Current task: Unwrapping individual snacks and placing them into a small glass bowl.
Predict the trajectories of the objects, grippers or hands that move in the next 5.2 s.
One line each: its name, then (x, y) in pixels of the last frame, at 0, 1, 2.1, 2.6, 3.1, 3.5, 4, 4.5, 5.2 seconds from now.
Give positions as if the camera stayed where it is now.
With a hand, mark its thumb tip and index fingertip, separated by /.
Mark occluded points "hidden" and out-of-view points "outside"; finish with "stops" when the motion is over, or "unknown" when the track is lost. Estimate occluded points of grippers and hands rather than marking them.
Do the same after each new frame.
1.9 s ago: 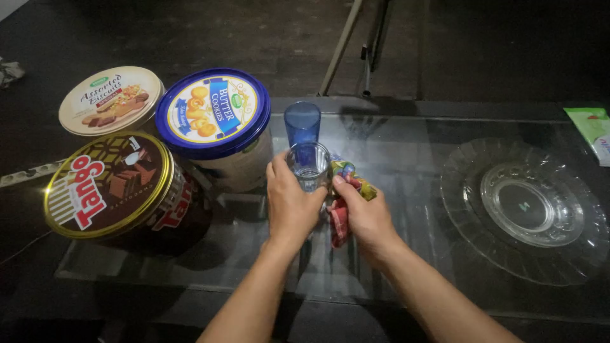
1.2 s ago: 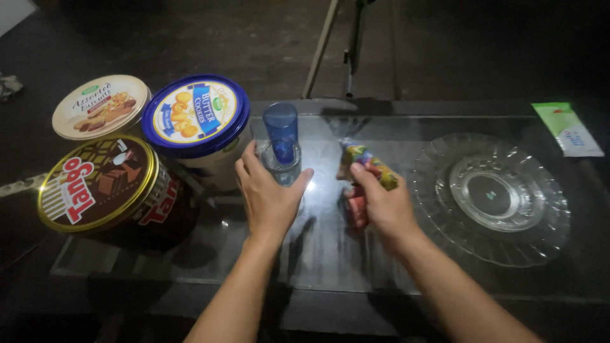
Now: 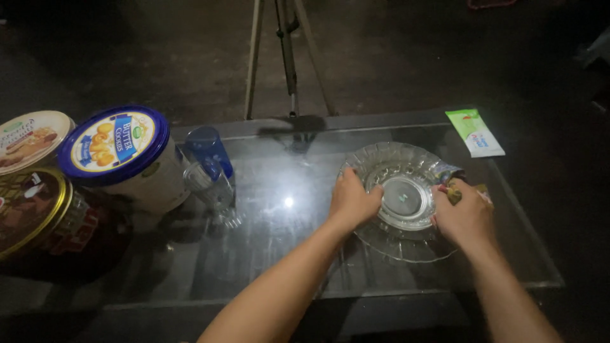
colorful patterned cloth: (456, 187) (440, 184) (313, 164) (262, 196) (275, 210) (303, 178) (300, 189) (270, 210) (259, 203)
small clear glass dish: (403, 197) (399, 195) (277, 193) (243, 178) (252, 181) (265, 199) (260, 192) (250, 185) (245, 184)
left hand: (381, 187)/(353, 169) (370, 179)/(364, 169) (232, 157)/(275, 155) (211, 161)/(238, 150) (225, 162)/(255, 151) (254, 171)/(279, 161) (230, 167)/(258, 156) (216, 168)/(244, 156) (200, 168)/(238, 154)
right hand: (436, 188)/(451, 184) (428, 189)/(449, 179) (310, 176)/(315, 151) (260, 212)/(258, 193) (264, 218)/(268, 197) (294, 183)/(300, 167) (293, 199)/(296, 177) (269, 224)/(264, 204) (256, 234)/(251, 207)

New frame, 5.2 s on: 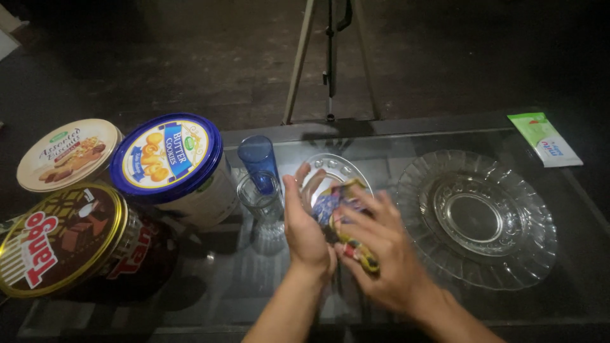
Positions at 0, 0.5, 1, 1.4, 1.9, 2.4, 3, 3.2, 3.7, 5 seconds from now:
colorful patterned cloth: (343, 219) (362, 213) (387, 194) (349, 214) (358, 206) (378, 191) (385, 189) (412, 174) (371, 240) (406, 199)
small clear glass dish: (333, 198) (360, 209) (368, 216) (328, 197) (363, 205) (359, 212) (341, 201) (360, 207) (354, 190) (387, 201)
left hand: (282, 180)/(313, 162) (320, 184)/(346, 171) (340, 186)/(364, 170) (277, 179)/(302, 164) (320, 179)/(344, 166) (331, 182)/(342, 168) (302, 177)/(318, 163) (318, 179)/(337, 165) (312, 185)/(318, 168) (348, 187)/(361, 215)
right hand: (341, 253)/(335, 223) (349, 246)/(340, 212) (362, 224)/(379, 175) (346, 245)/(344, 220) (351, 249)/(347, 219) (363, 216)/(372, 172) (377, 208)/(376, 183) (405, 191)/(404, 176) (364, 216)/(357, 222) (422, 207)/(420, 233)

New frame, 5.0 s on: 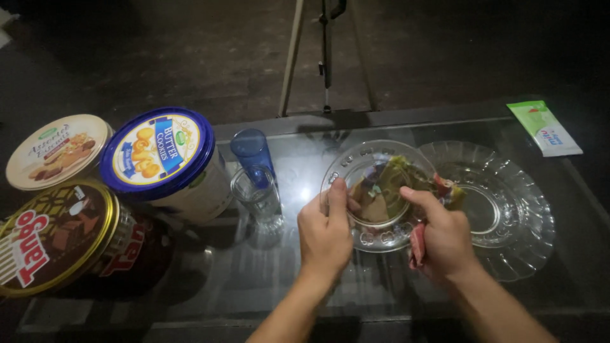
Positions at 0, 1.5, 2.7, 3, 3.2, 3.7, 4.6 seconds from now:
colorful patterned cloth: (400, 193) (388, 202) (398, 197) (365, 204) (351, 212) (397, 179) (347, 216)
small clear glass dish: (380, 195) (374, 179) (375, 179) (339, 207) (340, 212) (375, 217) (331, 211)
left hand: (339, 182)/(354, 210) (302, 181)/(337, 177) (320, 182)/(332, 176) (292, 179)/(343, 170) (307, 180)/(367, 181) (347, 189)/(397, 213) (303, 170)/(359, 189)
right hand: (417, 201)/(415, 227) (387, 197)/(371, 210) (396, 190)/(387, 195) (348, 245)/(361, 192) (337, 271)/(350, 209) (402, 197)/(395, 176) (348, 240)/(346, 207)

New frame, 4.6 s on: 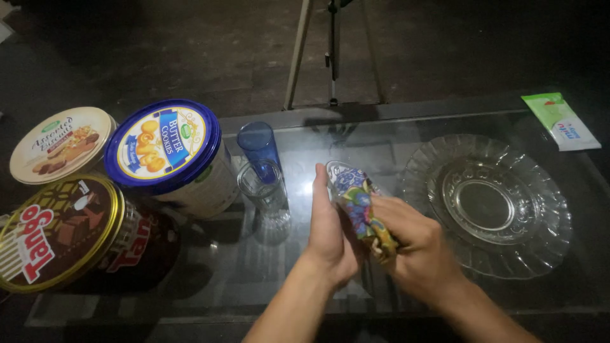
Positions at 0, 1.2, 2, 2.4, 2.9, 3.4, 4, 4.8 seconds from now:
colorful patterned cloth: (361, 212) (377, 199) (398, 194) (393, 217) (404, 196) (379, 221) (396, 216) (403, 199)
small clear glass dish: (344, 207) (365, 203) (383, 213) (382, 216) (388, 218) (366, 201) (385, 217) (387, 220)
left hand: (316, 165)/(373, 185) (324, 175)/(373, 170) (353, 180)/(393, 177) (361, 182)/(400, 195) (370, 185)/(403, 186) (342, 177)/(371, 169) (365, 184)/(392, 180) (373, 185)/(399, 182)
right hand: (363, 237)/(360, 202) (376, 210)/(383, 189) (386, 201)/(394, 186) (381, 228)/(383, 202) (390, 200)/(397, 187) (370, 235)/(369, 213) (379, 224)/(384, 200) (384, 206)/(393, 185)

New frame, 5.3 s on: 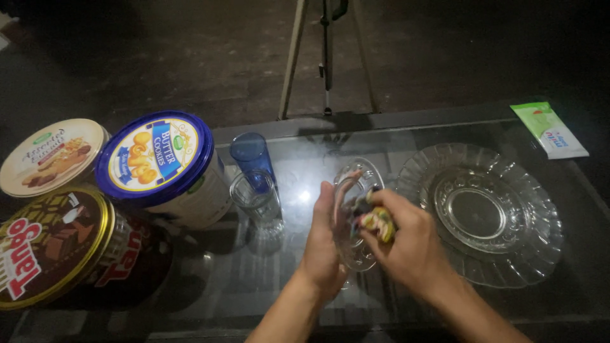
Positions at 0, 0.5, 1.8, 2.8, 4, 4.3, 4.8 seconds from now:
colorful patterned cloth: (370, 218) (373, 233) (375, 219) (349, 214) (381, 204) (368, 223) (387, 201)
small clear glass dish: (357, 214) (368, 223) (366, 220) (342, 204) (357, 208) (344, 207) (363, 213)
left hand: (321, 185)/(363, 176) (348, 191)/(379, 197) (344, 189)/(376, 194) (311, 177)/(355, 182) (353, 186)/(357, 167) (331, 181)/(343, 173) (353, 190)/(367, 169)
right hand: (361, 231)/(368, 201) (354, 238)/(363, 214) (357, 225)/(365, 204) (342, 228)/(346, 208) (373, 199)/(370, 179) (360, 219)/(353, 205) (374, 193)/(378, 174)

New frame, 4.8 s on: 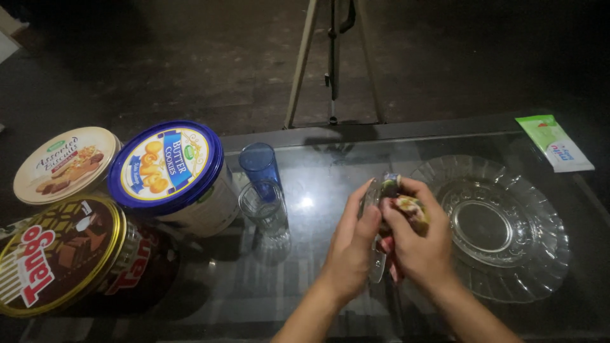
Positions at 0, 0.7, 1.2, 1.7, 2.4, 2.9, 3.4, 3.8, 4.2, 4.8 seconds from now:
colorful patterned cloth: (398, 214) (366, 220) (398, 194) (376, 224) (365, 210) (358, 207) (373, 195) (364, 203) (398, 182) (386, 199)
small clear glass dish: (376, 227) (362, 220) (375, 235) (368, 227) (359, 217) (359, 222) (363, 223) (360, 223) (371, 225) (373, 229)
left hand: (366, 204)/(379, 181) (337, 195)/(376, 209) (361, 205)/(400, 219) (334, 195)/(386, 198) (327, 190)/(378, 194) (329, 191)/(379, 200) (323, 187)/(383, 185) (324, 191)/(381, 200) (336, 191)/(386, 197) (337, 191)/(394, 190)
right hand: (385, 205)/(388, 186) (366, 251)/(353, 198) (392, 211)/(389, 202) (372, 213)/(379, 199) (353, 223)/(356, 185) (370, 229)/(366, 184) (396, 207)/(409, 165) (359, 232)/(367, 201) (400, 203)/(403, 184) (385, 215)/(424, 170)

